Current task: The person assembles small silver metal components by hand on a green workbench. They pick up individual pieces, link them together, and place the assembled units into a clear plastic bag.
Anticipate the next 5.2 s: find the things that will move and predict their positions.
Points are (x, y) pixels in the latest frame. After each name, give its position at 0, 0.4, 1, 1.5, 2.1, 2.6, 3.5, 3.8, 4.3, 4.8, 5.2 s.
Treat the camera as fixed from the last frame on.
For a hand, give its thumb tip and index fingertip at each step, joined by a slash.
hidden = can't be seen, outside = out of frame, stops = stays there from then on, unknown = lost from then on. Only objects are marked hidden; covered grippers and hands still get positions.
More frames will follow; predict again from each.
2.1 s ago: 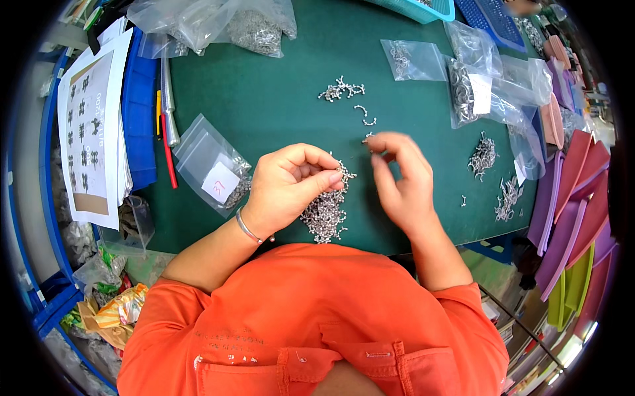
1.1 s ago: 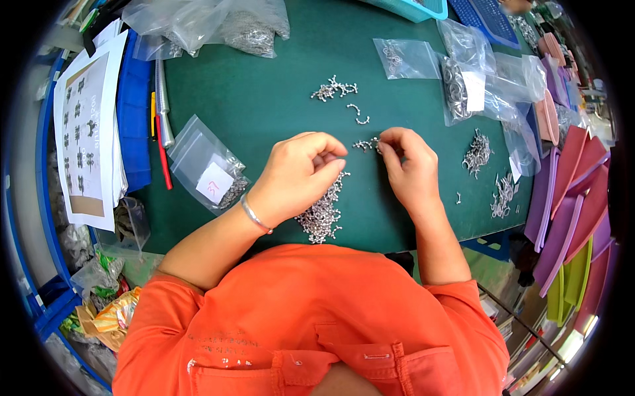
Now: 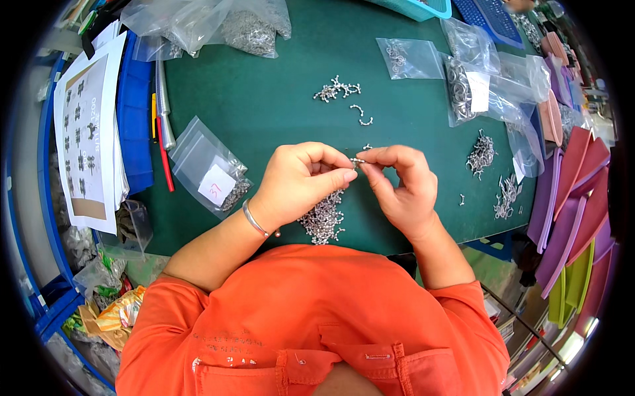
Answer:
left hand: (348, 173)/(348, 167) (343, 166)/(344, 162) (333, 173)/(334, 167) (320, 191)/(320, 185) (331, 176)/(333, 167) (320, 182)/(321, 174) (321, 174)/(320, 155) (325, 184)/(327, 177) (343, 157)/(338, 144) (327, 153)/(330, 146) (329, 164)/(330, 148)
right hand: (364, 166)/(372, 155) (365, 177)/(361, 168) (377, 151)/(377, 145) (367, 158)/(377, 152) (386, 155)/(390, 148) (358, 168)/(356, 161) (347, 165)/(347, 155) (363, 138)/(363, 131) (348, 151)/(351, 148) (346, 159)/(346, 147) (346, 165)/(346, 159)

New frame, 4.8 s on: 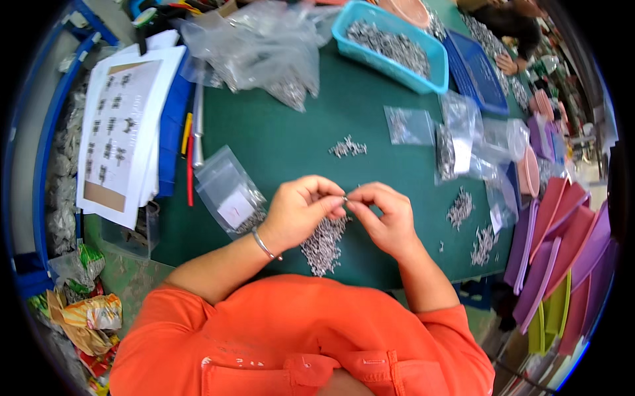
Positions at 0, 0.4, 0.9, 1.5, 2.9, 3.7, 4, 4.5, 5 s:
small cluster of curved silver pieces: (347, 148) (347, 148) (347, 148) (347, 148) (370, 185) stops
left hand: (336, 197)/(338, 191) (336, 205)/(338, 193) (330, 217)/(329, 209) (328, 211)/(328, 201) (346, 201)/(347, 194) (336, 208)/(336, 192) (334, 212)/(335, 198) (335, 221)/(336, 216) (333, 221)/(337, 216)
right hand: (350, 203)/(352, 193) (350, 208)/(351, 203) (369, 193)/(368, 187) (356, 180)/(352, 170) (373, 198)/(374, 193) (372, 193)/(375, 190) (368, 199)/(370, 194) (348, 220)/(350, 215) (361, 209)/(364, 192)

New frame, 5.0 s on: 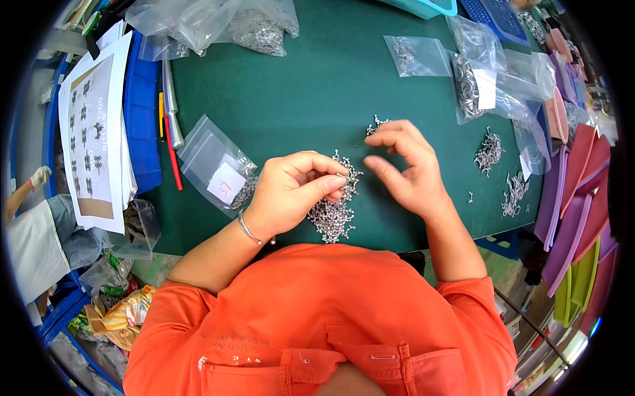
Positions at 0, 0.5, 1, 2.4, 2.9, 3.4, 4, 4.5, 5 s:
small cluster of curved silver pieces: (376, 126) (380, 136) (386, 136) stops
left hand: (338, 181)/(342, 174) (324, 187)/(331, 173) (339, 182)/(340, 173) (329, 171)/(330, 168) (336, 175)/(339, 168) (344, 175)/(342, 164) (344, 179)/(345, 174) (339, 179)/(342, 172) (326, 181)/(328, 175)
right hand: (371, 162)/(372, 140) (383, 145)/(385, 134) (368, 167)/(363, 157) (385, 140)/(389, 133) (377, 131)/(378, 125) (356, 169)/(360, 146) (358, 175)/(367, 159) (388, 148)/(388, 139) (390, 149)/(389, 144)

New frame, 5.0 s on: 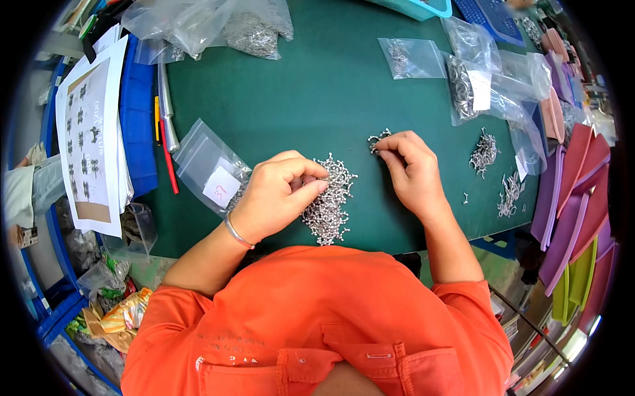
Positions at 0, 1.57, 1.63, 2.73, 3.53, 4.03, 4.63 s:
left hand: (320, 184)/(322, 178) (333, 165)/(335, 152) (330, 172)/(331, 164) (337, 178)/(341, 167) (324, 174)/(326, 155) (345, 176)/(348, 161) (330, 181)/(338, 178)
right hand: (385, 152)/(384, 146) (369, 156)/(370, 148) (366, 160)/(366, 152) (372, 170)/(376, 167) (391, 154)/(395, 152) (363, 179)/(371, 172) (382, 165)/(387, 152)

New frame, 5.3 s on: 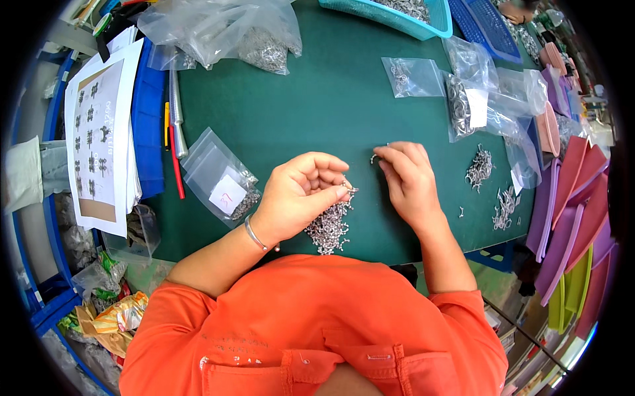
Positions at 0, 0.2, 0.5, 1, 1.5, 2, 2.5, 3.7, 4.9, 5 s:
left hand: (341, 188)/(345, 174) (342, 194)/(345, 181) (324, 194)/(329, 188) (341, 186)/(343, 176) (324, 193)/(327, 188) (320, 190)/(326, 182) (340, 188)/(341, 173) (344, 192)/(344, 183) (319, 180)/(325, 176) (321, 177)/(326, 172)
right hand: (385, 163)/(382, 153) (384, 164)/(382, 158) (377, 173)/(382, 168) (383, 178)/(381, 168) (384, 162)/(383, 155) (383, 164)/(388, 160) (368, 186)/(369, 183) (355, 194)/(367, 186) (398, 115)/(396, 102) (402, 57)/(398, 44)

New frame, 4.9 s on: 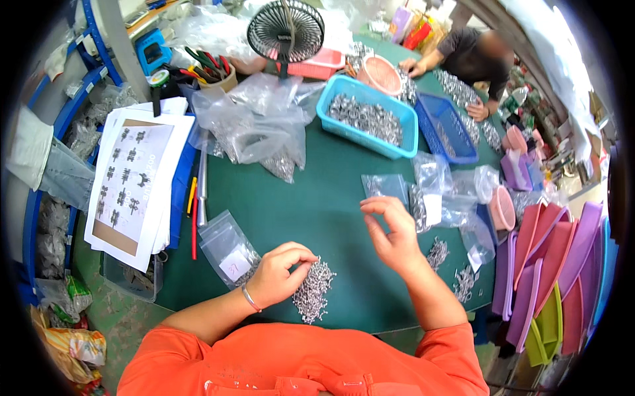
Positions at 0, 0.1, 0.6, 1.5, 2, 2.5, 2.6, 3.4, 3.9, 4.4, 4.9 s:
large clear plastic bag: (278, 107) (278, 107) (277, 103) (297, 117) (287, 186) (327, 217) (327, 214) (328, 180) (313, 176) (315, 207) (315, 207)
large bunch of silver metal pieces: (313, 290) (313, 290) (313, 290) (313, 290) (313, 290) (305, 286) (309, 286) (338, 227) (328, 200) (305, 215) (305, 215)
left hand: (308, 263)/(312, 260) (310, 260)/(314, 256) (300, 260)/(306, 254) (301, 246)/(304, 232) (296, 205)/(284, 177) (317, 227)/(329, 201) (310, 234)/(322, 203) (331, 218)/(338, 202) (318, 204)/(318, 179) (291, 301)/(299, 250) (294, 274)/(292, 269)
right hand: (366, 219)/(365, 210) (371, 180)/(369, 173) (296, 109)/(299, 92) (324, 103)/(328, 106) (333, 232)/(338, 221) (295, 295)/(297, 283) (300, 288)/(302, 282) (342, 204)/(335, 202) (331, 182)/(322, 174) (334, 329)/(339, 266) (300, 283)/(302, 275)

